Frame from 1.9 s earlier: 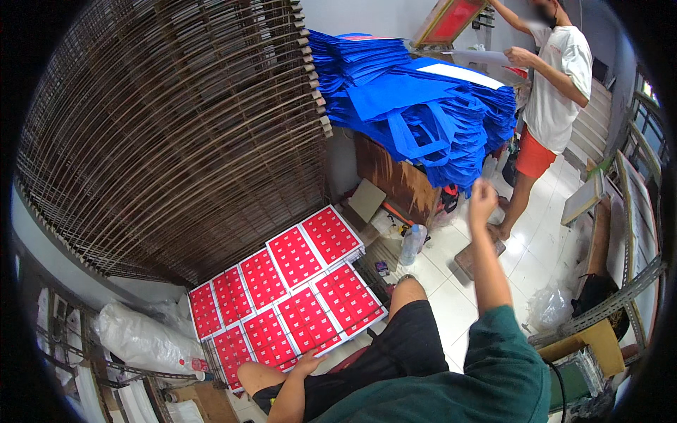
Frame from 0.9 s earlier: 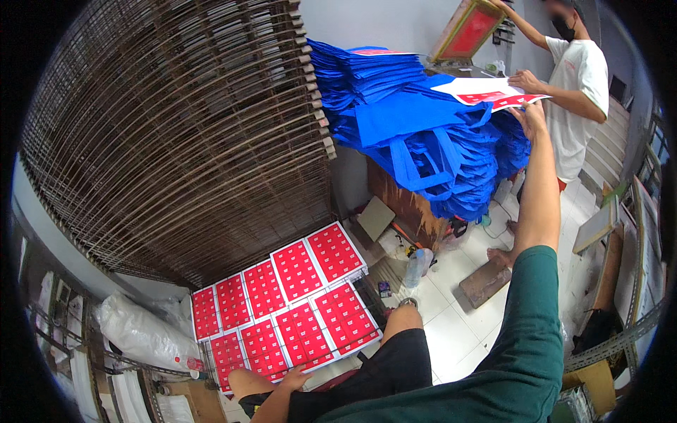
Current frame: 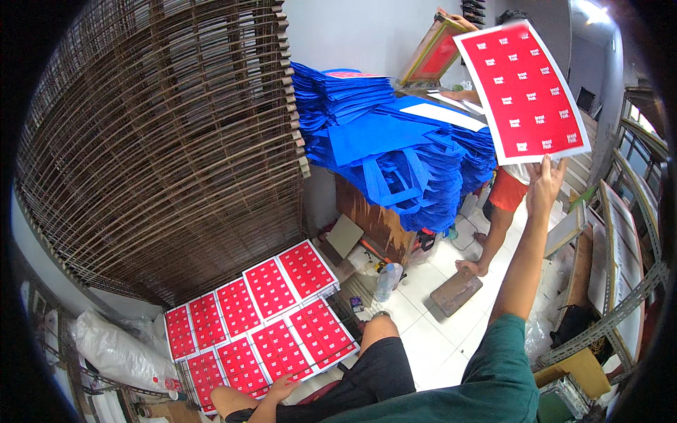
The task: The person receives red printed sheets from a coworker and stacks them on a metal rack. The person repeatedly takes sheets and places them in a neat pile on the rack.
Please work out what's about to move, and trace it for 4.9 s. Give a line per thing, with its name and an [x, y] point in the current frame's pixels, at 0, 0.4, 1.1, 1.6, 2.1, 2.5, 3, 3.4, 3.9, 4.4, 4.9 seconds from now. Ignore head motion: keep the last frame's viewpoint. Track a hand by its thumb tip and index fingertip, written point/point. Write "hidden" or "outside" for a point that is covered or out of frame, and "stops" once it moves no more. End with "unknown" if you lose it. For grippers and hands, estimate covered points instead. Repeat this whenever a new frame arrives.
red printed sheet with white border: [520, 93] [392, 142] [256, 233] [207, 329] [213, 312] [229, 310] [232, 307] [234, 307] [237, 307] [230, 299] [230, 299]
left hand: [300, 382]/[291, 375] [342, 339]/[325, 305] [289, 325]/[277, 303] [221, 388]/[212, 381] [218, 343]/[209, 340] [234, 336]/[226, 335] [238, 336]/[232, 336] [240, 335]/[236, 337] [241, 338]/[238, 342] [244, 322]/[246, 323] [288, 331]/[286, 328]
right hand: [546, 154]/[559, 144] [434, 241]/[462, 220] [342, 315]/[357, 289] [362, 324]/[363, 307] [372, 314]/[375, 312] [376, 314]/[380, 314] [373, 311]/[377, 312] [376, 312]/[381, 312] [370, 310]/[375, 312] [366, 303]/[356, 293] [485, 157]/[485, 158]

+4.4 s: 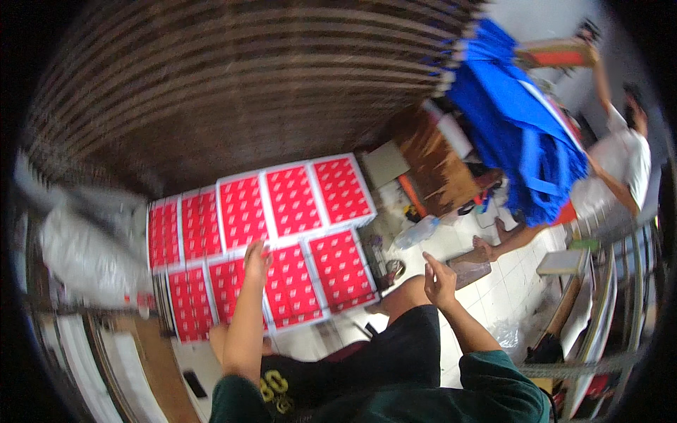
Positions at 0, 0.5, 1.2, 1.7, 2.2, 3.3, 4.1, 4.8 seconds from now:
red printed sheet with white border: hidden [578, 126] [578, 126] [562, 136] [608, 135] [321, 188] [181, 236] [200, 224]
left hand: [263, 242]/[263, 241] [346, 283]/[338, 275] [527, 119]/[511, 107] [465, 183]/[432, 160] [381, 271]/[370, 250] [262, 382]/[229, 341] [182, 267]/[173, 263] [203, 255]/[193, 256]
right hand: [434, 267]/[430, 254] [595, 194]/[591, 191] [605, 178]/[585, 163] [601, 155]/[593, 146] [625, 174]/[625, 167] [369, 382]/[428, 336] [420, 282]/[424, 270] [423, 278]/[424, 270]

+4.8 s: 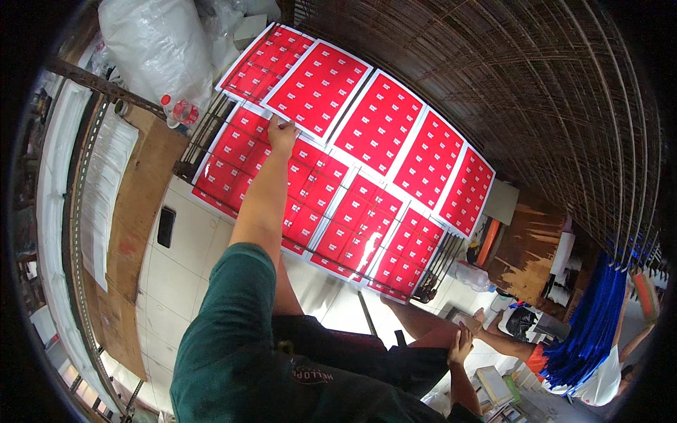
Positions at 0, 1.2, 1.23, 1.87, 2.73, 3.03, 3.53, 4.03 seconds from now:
left hand: [295, 123]/[281, 112] [298, 125]/[279, 115] [298, 125]/[278, 115] [299, 127]/[280, 115] [296, 122]/[278, 117] [302, 109]/[284, 100] [382, 364]/[392, 342] [348, 299]/[346, 280]
right hand: [459, 332]/[461, 325] [460, 331]/[462, 324] [460, 331]/[462, 324] [460, 330]/[462, 324] [459, 332]/[461, 326] [457, 333]/[462, 326] [450, 338]/[456, 330] [566, 392]/[571, 384]

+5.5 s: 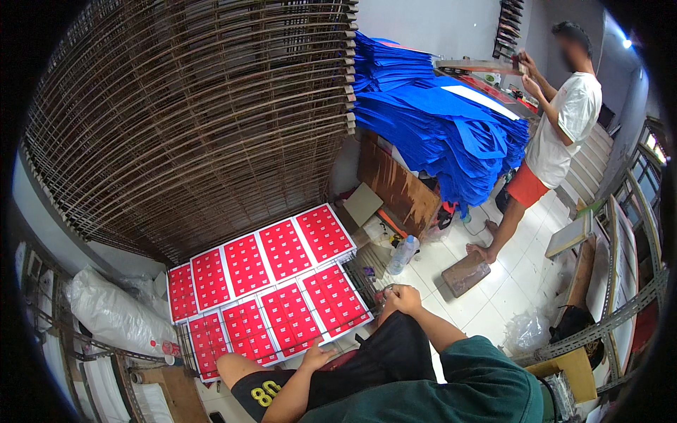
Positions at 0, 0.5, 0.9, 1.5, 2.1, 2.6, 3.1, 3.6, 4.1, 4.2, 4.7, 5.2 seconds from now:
red printed sheet with white border: hidden [493, 93] [493, 93] [493, 93] [493, 93] [520, 109] [511, 113] [556, 89] [447, 124] [416, 146] [366, 172] [194, 315]
left hand: [337, 351]/[320, 339] [332, 351]/[313, 337] [331, 352]/[313, 338] [326, 356]/[307, 344] [324, 357]/[305, 344] [324, 360]/[303, 349] [323, 360]/[300, 347] [328, 352]/[308, 337] [385, 278]/[363, 237] [374, 277]/[352, 233] [323, 279]/[309, 254] [200, 390]/[193, 384]
right hand: [388, 292]/[397, 297] [435, 258]/[433, 271] [514, 192]/[500, 197] [541, 163]/[530, 164] [543, 131]/[524, 139] [529, 112]/[521, 109] [524, 120]/[519, 119] [551, 111]/[560, 107] [436, 203]/[453, 187] [408, 232]/[423, 211] [337, 313]/[352, 241] [428, 280]/[433, 262]

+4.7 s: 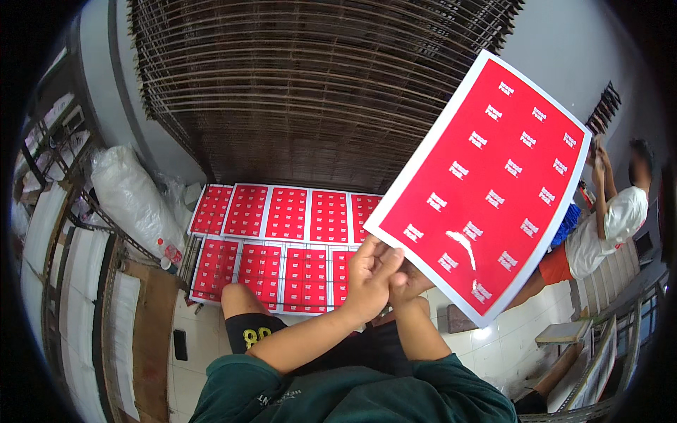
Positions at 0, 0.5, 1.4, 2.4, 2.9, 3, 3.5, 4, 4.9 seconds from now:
red printed sheet with white border: [487, 188] [234, 232] [204, 212] [209, 210] stops
left hand: [402, 251]/[398, 227] [204, 303]/[199, 294] [186, 232]/[182, 228] [193, 234]/[187, 234] [195, 235]/[189, 235] [190, 238]/[181, 237] [207, 303]/[199, 300] [290, 287]/[286, 275] [325, 330]/[319, 317]
right hand: [399, 283]/[429, 234] [442, 303]/[452, 290] [433, 293]/[436, 300] [434, 289]/[439, 297] [434, 289]/[438, 296] [434, 288]/[437, 295] [417, 293]/[423, 295] [425, 298]/[425, 298] [588, 231]/[573, 230]

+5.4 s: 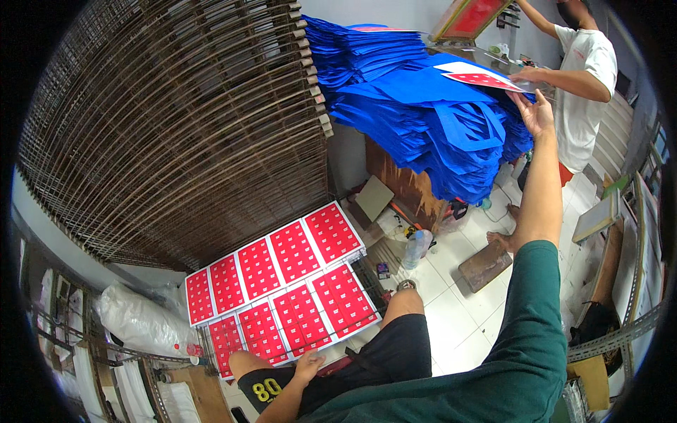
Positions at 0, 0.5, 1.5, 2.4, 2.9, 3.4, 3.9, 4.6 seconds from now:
red printed sheet with white border: [483, 80] [506, 71] [284, 272] [349, 293] [348, 295] stops
left hand: [325, 358]/[317, 351] [329, 362]/[322, 353] [316, 373]/[308, 363] [313, 379]/[304, 369] stops
right hand: [536, 87]/[520, 86] [530, 81]/[528, 74] [328, 316]/[335, 287] [354, 321]/[372, 312] [351, 324]/[367, 315] [350, 327]/[367, 320] [349, 328]/[366, 322] [357, 322]/[370, 328]

